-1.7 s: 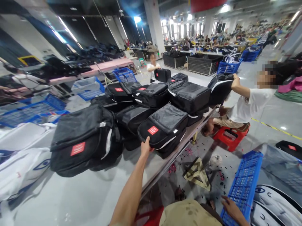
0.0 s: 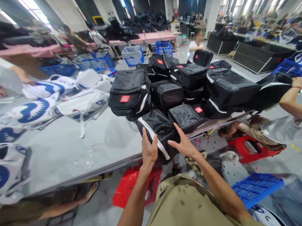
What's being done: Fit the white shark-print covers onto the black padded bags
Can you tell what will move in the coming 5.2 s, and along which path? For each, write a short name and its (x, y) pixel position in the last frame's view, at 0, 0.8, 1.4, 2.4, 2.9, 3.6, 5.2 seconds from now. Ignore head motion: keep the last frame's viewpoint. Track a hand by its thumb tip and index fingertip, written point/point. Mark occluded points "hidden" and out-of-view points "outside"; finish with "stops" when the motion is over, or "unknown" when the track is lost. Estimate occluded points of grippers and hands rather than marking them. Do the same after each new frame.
black padded bag with red label and white trim: (159, 134) (156, 130) (156, 132) (162, 145) (171, 140) (168, 136) (161, 136)
left hand: (155, 134)/(143, 127) (155, 147)/(150, 138) (153, 152)/(146, 141) (152, 149)/(147, 146) (160, 144)/(160, 144) (159, 153)/(155, 154) (166, 155)/(174, 144)
right hand: (169, 139)/(174, 123) (162, 122)/(167, 117) (165, 127)/(168, 120) (178, 143)/(177, 134) (180, 138)/(182, 127) (175, 115)/(181, 114) (152, 110)/(158, 110)

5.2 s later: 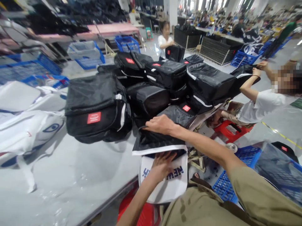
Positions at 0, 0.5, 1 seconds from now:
black padded bag with red label and white trim: (160, 154) (162, 152) (184, 161)
right hand: (143, 127)/(148, 124) (153, 145)/(154, 132) (192, 153)/(191, 149)

